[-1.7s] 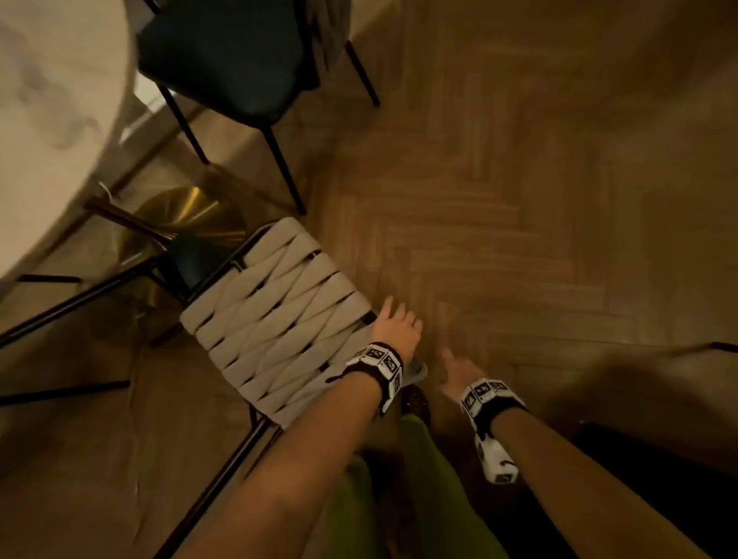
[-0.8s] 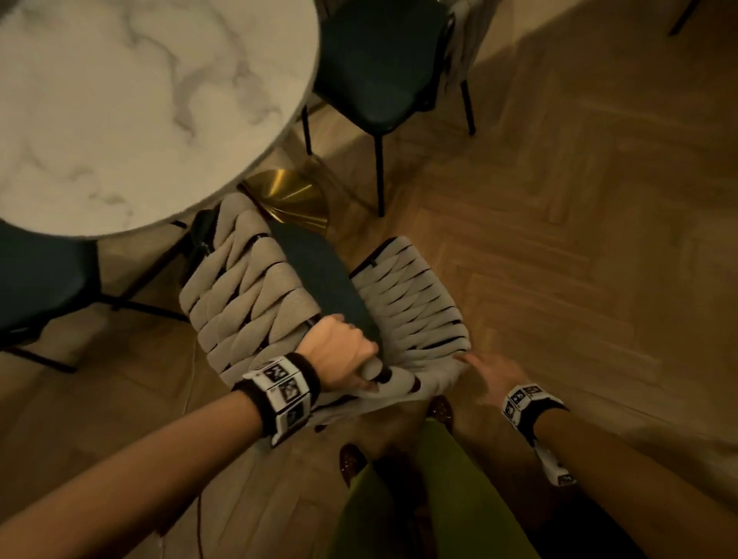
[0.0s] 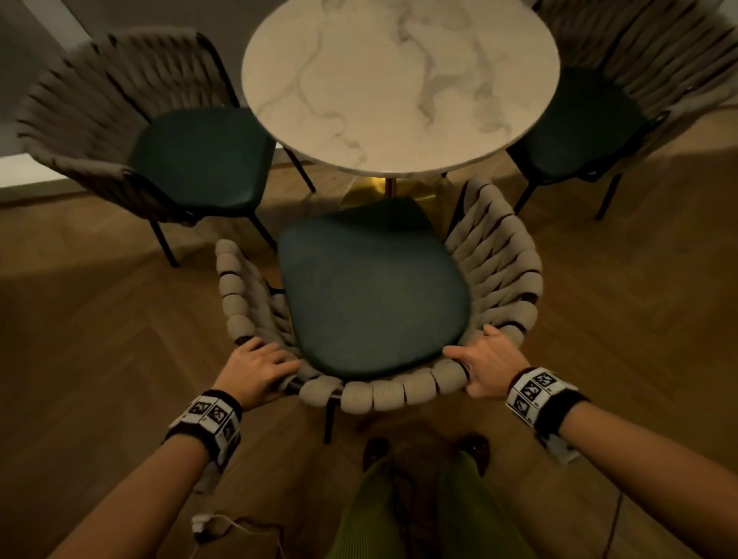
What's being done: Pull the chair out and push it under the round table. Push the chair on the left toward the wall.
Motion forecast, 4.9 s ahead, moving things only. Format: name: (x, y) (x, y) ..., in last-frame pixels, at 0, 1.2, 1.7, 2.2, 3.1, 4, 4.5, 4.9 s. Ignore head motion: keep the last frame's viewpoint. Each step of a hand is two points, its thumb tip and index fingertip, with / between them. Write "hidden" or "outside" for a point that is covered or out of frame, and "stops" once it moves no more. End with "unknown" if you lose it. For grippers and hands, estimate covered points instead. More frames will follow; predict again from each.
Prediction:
woven grey chair with green seat: (375, 305) (402, 291) (408, 280) (426, 267) stops
woven grey chair with green seat: (167, 150) (167, 150) (167, 150) (167, 150) (186, 156) (198, 142) stops
left hand: (299, 378)/(296, 370) (331, 353)/(340, 351) (342, 331)/(356, 323) (233, 292)/(234, 251) (74, 173)/(72, 150) (133, 170)/(133, 162) (123, 185)/(128, 178) (123, 178)/(128, 169)
right hand: (467, 378)/(451, 359) (469, 369)/(454, 352) (480, 337)/(461, 323) (320, 283)/(302, 268) (97, 181)/(91, 162) (152, 163)/(143, 156) (151, 179)/(143, 171) (152, 176)/(141, 167)

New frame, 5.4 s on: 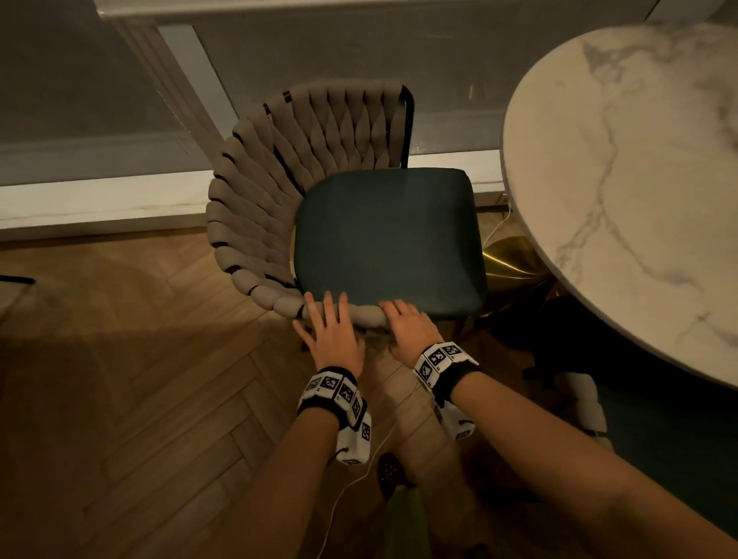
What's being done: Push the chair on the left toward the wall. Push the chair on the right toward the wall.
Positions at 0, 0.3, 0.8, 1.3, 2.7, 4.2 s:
woven grey chair with green seat: (352, 219) (665, 384) stops
left hand: (363, 338)/(345, 293) (424, 373)/(415, 328) outside outside outside outside
right hand: (392, 345)/(380, 304) (454, 373)/(447, 325) outside outside outside outside

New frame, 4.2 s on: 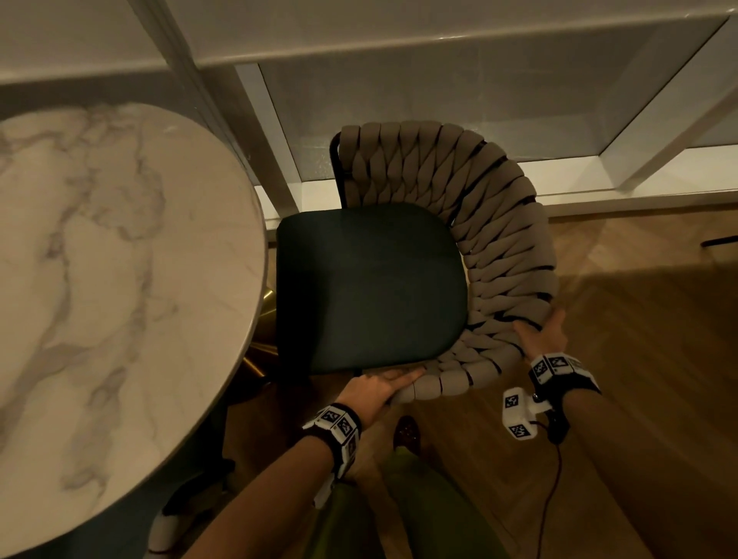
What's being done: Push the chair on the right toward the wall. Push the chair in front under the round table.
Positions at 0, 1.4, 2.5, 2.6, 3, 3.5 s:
woven grey chair with green seat: (138, 513) (132, 536) (136, 529) (135, 529) (132, 549) (135, 543)
woven grey chair with green seat: (404, 265) (326, 353) stops
left hand: (388, 400)/(421, 365) outside outside outside outside outside
right hand: (516, 325)/(547, 314) outside outside outside outside outside

